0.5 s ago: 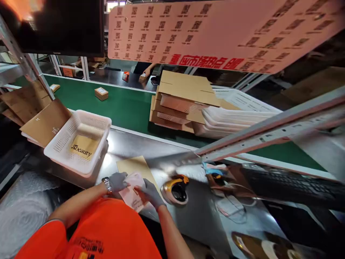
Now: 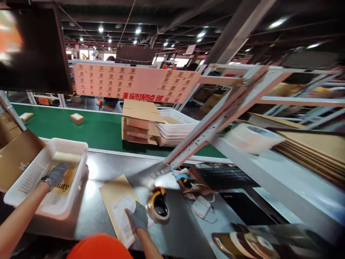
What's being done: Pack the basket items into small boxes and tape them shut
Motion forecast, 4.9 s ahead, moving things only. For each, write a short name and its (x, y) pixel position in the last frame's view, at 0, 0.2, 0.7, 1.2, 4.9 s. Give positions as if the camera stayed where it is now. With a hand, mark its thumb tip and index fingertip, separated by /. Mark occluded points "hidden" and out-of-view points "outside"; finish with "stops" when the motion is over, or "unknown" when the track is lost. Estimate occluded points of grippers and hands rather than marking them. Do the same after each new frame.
small tan Sbeauty pouch: (73, 175) (80, 174) (95, 171) (119, 196) hidden
right hand: (128, 208)/(133, 204) (129, 205)/(134, 201) (127, 186)/(119, 183) (123, 198)/(121, 192) unknown

